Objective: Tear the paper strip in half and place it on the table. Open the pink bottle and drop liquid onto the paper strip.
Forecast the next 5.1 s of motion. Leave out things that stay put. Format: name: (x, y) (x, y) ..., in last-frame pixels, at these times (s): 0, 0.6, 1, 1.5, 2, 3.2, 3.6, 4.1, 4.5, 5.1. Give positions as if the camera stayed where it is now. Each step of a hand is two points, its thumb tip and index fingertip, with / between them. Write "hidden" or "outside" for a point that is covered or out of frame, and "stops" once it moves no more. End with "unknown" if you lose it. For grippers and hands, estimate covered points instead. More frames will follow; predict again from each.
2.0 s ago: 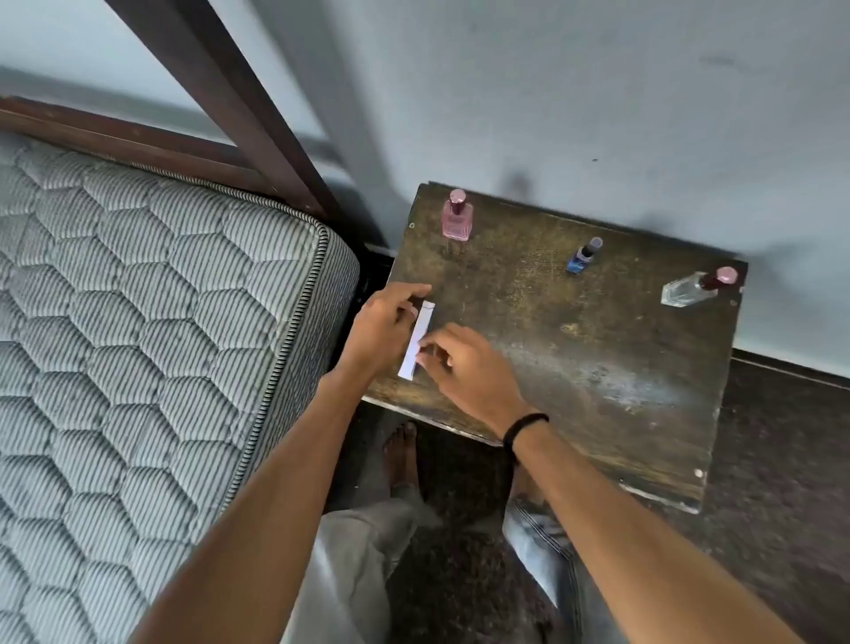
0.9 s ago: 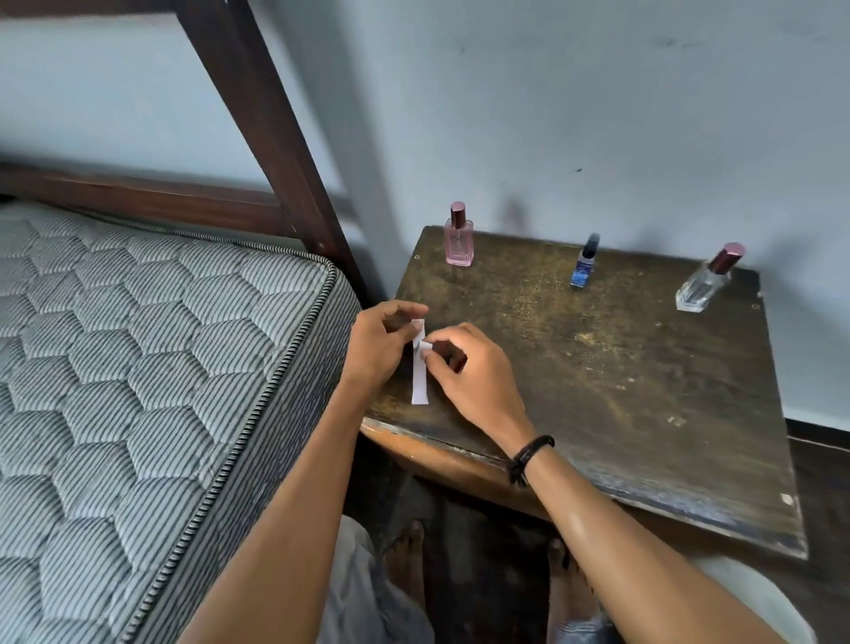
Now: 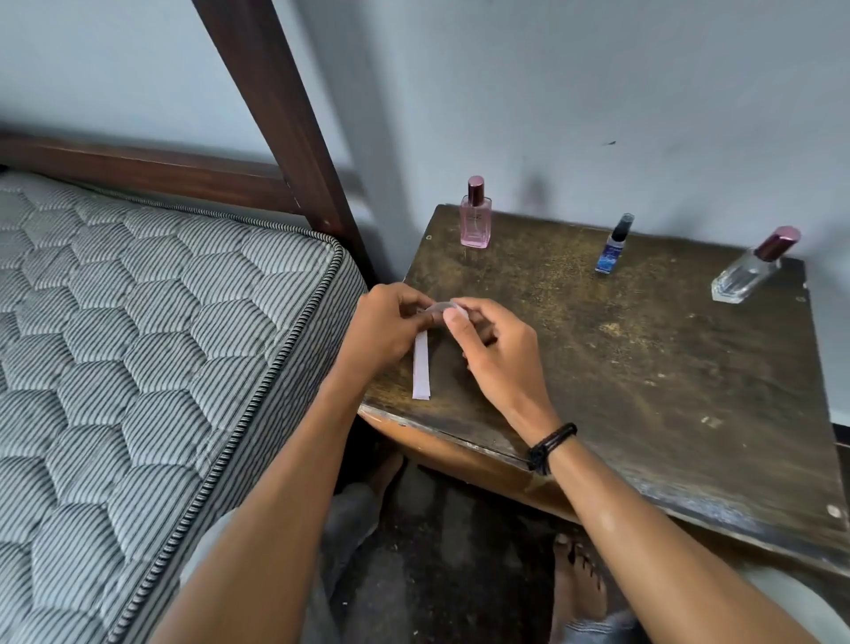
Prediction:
plain white paper strip: (446, 307) (461, 310) (458, 318) (455, 311) (469, 299) (489, 290) (464, 311) (462, 325) (464, 331) (465, 334)
bundle of white paper strips: (421, 361) (414, 354) (411, 356) (392, 337) (406, 331) (401, 316) (423, 333) (423, 340) (428, 352) (428, 352)
left hand: (442, 314)/(438, 312) (438, 311)/(435, 310) (434, 319)/(440, 307) (414, 311)/(425, 301) (427, 300)/(431, 301) (411, 286)/(416, 285) (413, 306)/(412, 299) (425, 297)/(420, 278) (443, 309)/(439, 287) (444, 298)/(438, 282)
right hand: (450, 311)/(449, 303) (478, 310)/(468, 308) (462, 316)/(474, 328) (465, 312)/(473, 323) (489, 300)/(491, 302) (511, 292)/(513, 296) (490, 308)/(485, 306) (501, 339)/(485, 335) (510, 338)/(485, 335) (503, 316)/(483, 312)

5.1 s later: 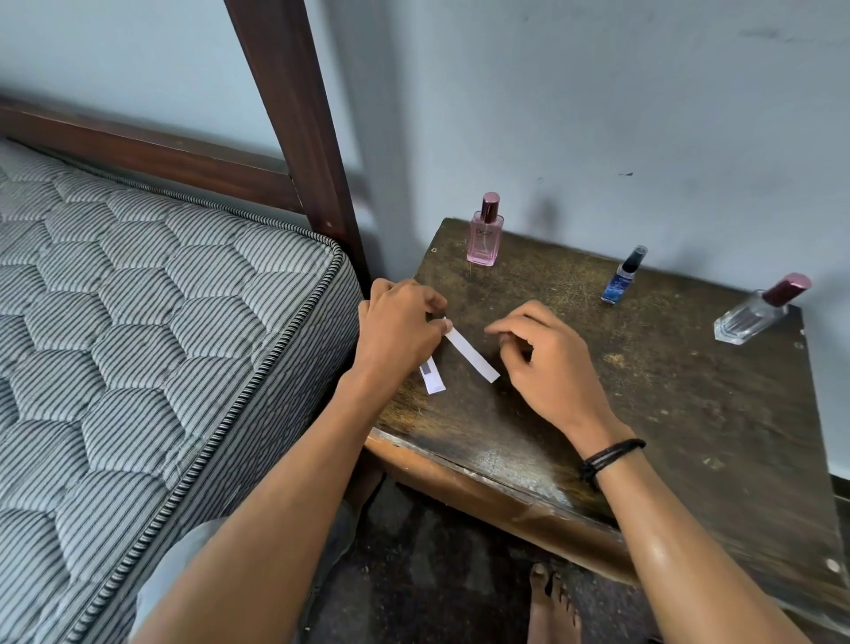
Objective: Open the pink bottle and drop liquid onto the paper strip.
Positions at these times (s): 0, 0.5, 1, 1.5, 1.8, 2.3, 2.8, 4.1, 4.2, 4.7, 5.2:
pink glass perfume bottle: (483, 242) (483, 242) (484, 242) (494, 327) (493, 340) (495, 342) (520, 343) (549, 341) (549, 340) (539, 354) (524, 352)
metallic pink bottle cap: (489, 206) (489, 206) (489, 209) (500, 277) (498, 291) (478, 263) (445, 289) stops
left hand: (449, 314)/(443, 297) (450, 300)/(442, 290) (451, 298)/(444, 288) (495, 286)/(492, 254) (502, 292)/(500, 274) (478, 263)/(476, 250) (449, 292)/(445, 274) (445, 319)/(438, 310) (446, 322)/(439, 310) (440, 313)/(440, 322) (450, 324)/(445, 311)
right hand: (509, 338)/(489, 332) (479, 253)/(510, 223) (482, 243)/(491, 230) (484, 314)/(493, 302) (487, 329)/(494, 305) (490, 338)/(494, 307) (511, 333)/(514, 317) (514, 318)/(543, 274) (518, 319)/(540, 279) (504, 336)/(514, 298) (496, 359)/(499, 314)

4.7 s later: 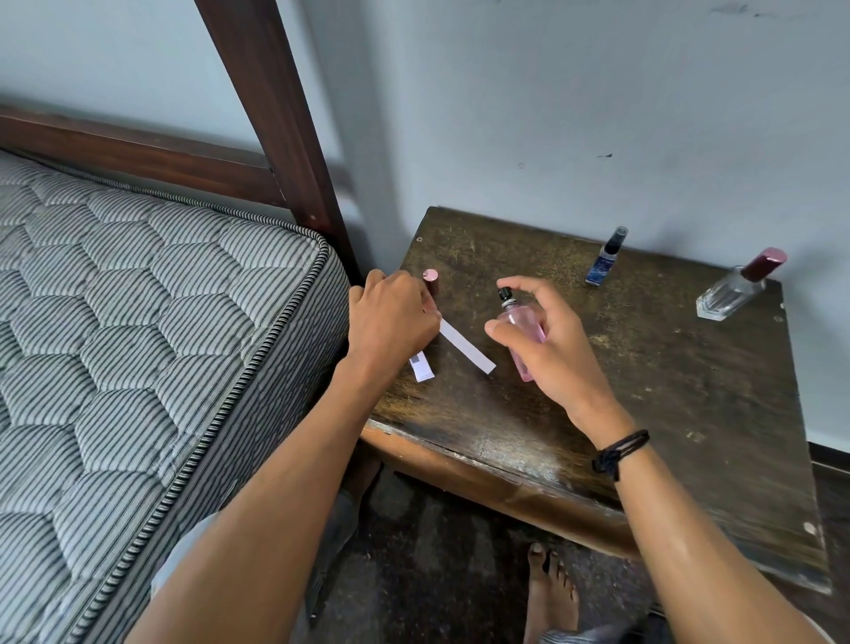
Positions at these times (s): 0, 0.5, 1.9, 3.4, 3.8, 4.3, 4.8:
plain white paper strip: (466, 347) (463, 345) (470, 330) (469, 333) (470, 334) (470, 326) (465, 325)
pink glass perfume bottle: (523, 337) (510, 337) (504, 349) (515, 343) stops
left hand: (427, 302)/(427, 311) (436, 312)/(431, 299) (452, 313)/(454, 308) (449, 315)/(448, 307) (443, 309)/(442, 300) (450, 288)/(449, 280) (444, 284)/(450, 280)
right hand: (488, 322)/(497, 283) (482, 345)/(483, 300) (476, 353)/(478, 320) (487, 352)/(487, 314) (493, 351)/(491, 315) stops

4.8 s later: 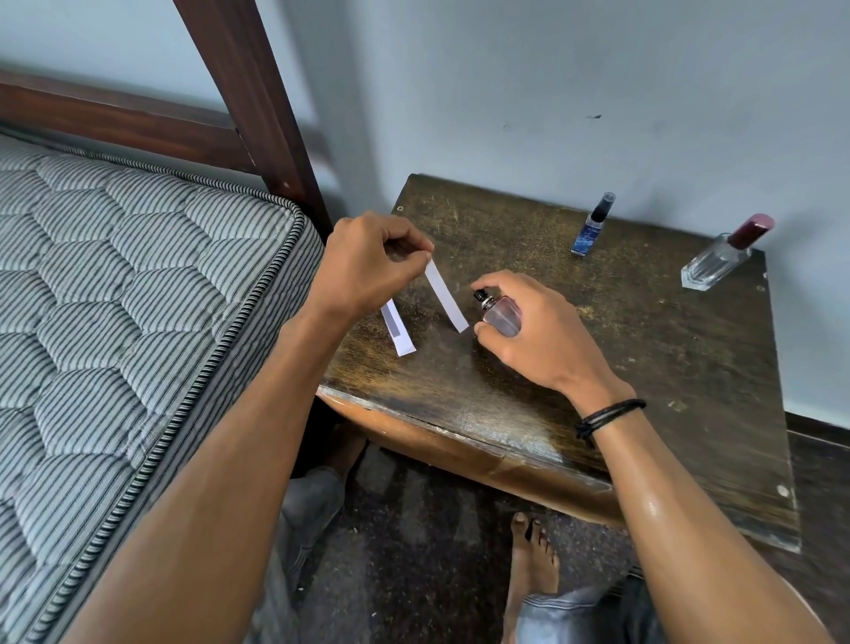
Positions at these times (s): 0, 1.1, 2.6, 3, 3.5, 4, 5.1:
plain white paper strip: (446, 295) (450, 285) (471, 323) (489, 329) stops
pink glass perfume bottle: (502, 315) (501, 314) (532, 298) (522, 295) (518, 287) (521, 283) (527, 287)
metallic pink bottle cap: (411, 247) (411, 247) (411, 247) (411, 247) (418, 249) (522, 237) (537, 254)
left hand: (424, 253)/(431, 249) (422, 241)/(427, 239) (449, 281)/(447, 279) (424, 257)/(421, 228) (421, 247)/(425, 240) (513, 244)/(513, 222) (526, 259)/(532, 243)
right hand: (479, 324)/(474, 288) (477, 325)/(471, 286) (508, 281)/(515, 253) (510, 283)/(513, 251) (522, 290)/(514, 252) (535, 287)/(525, 249) (519, 298)/(525, 260)

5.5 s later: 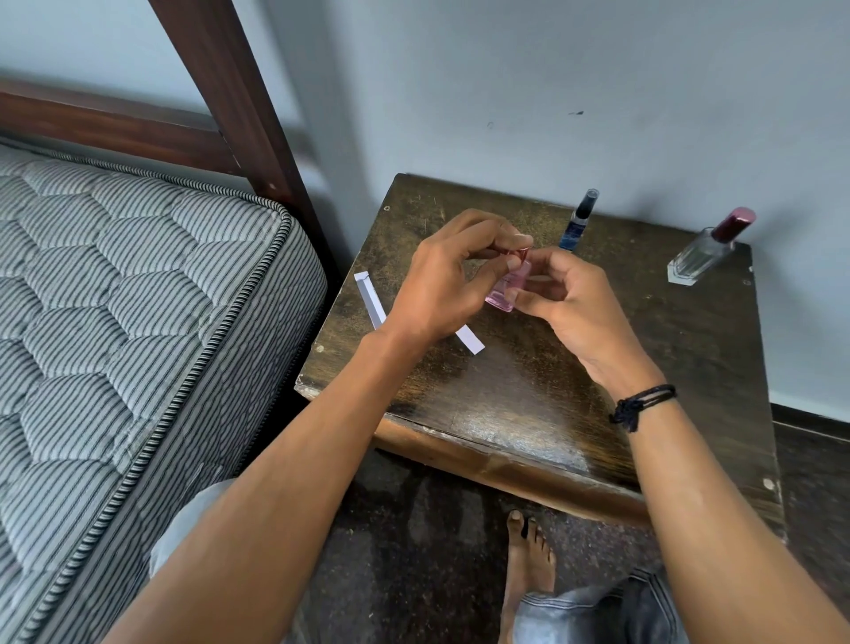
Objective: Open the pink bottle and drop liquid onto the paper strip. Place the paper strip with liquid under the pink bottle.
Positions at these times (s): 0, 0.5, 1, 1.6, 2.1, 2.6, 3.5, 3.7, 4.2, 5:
plain white paper strip: (469, 337) (469, 337) (469, 337) (457, 326) (459, 328) (457, 325) (414, 295) stops
pink glass perfume bottle: (507, 285) (510, 285) (531, 283) stops
metallic pink bottle cap: (521, 252) (523, 250) (542, 251) stops
left hand: (508, 258)/(516, 243) (513, 260)/(520, 239) (447, 248)/(447, 235) (434, 300)/(434, 288) (445, 283)/(446, 277) (453, 275)/(455, 263) (426, 241)/(438, 218) (432, 242)/(443, 220) (430, 236)/(441, 213) (422, 239)/(431, 224)
right hand: (502, 297)/(510, 266) (506, 295)/(509, 267) (533, 295)/(531, 261) (551, 308)/(561, 279) (500, 322)/(495, 317) (472, 334)/(468, 314) (452, 312)/(458, 300) (452, 313)/(456, 301) (457, 307)/(461, 296) (458, 314)/(456, 300)

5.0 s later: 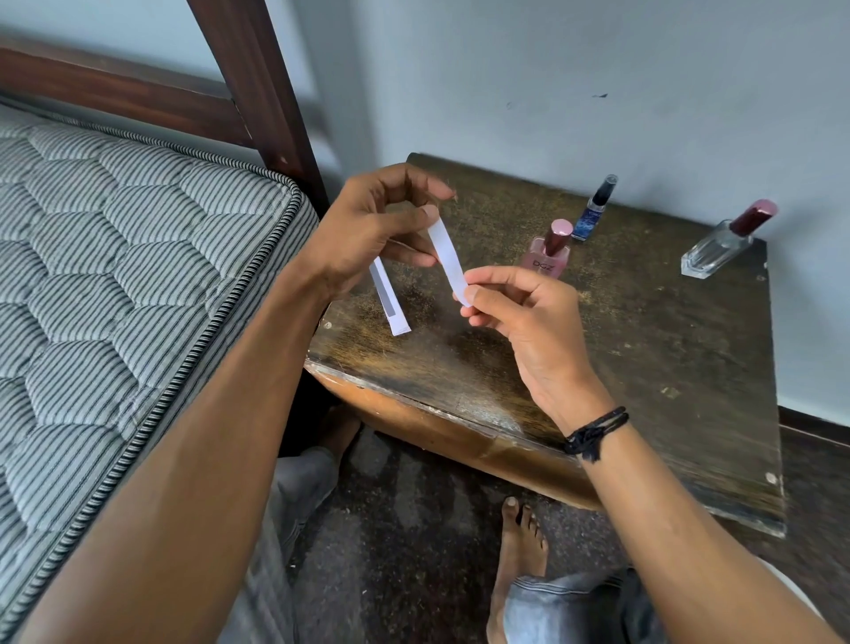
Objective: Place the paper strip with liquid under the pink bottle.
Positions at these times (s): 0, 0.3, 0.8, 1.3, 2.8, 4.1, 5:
plain white paper strip: (448, 258) (445, 261) (449, 267) (448, 290) (442, 291) (428, 220) (428, 219)
left hand: (438, 217)/(447, 202) (433, 220)/(441, 202) (434, 224)/(434, 204) (444, 247)/(444, 226) (434, 254)/(435, 243) (389, 244)/(404, 236) (393, 244)/(404, 231)
right hand: (470, 296)/(469, 281) (470, 303)/(464, 282) (475, 306)/(468, 283) (479, 298)/(468, 292) (443, 250)/(442, 245) (450, 200)/(444, 202) (465, 189)/(450, 197)

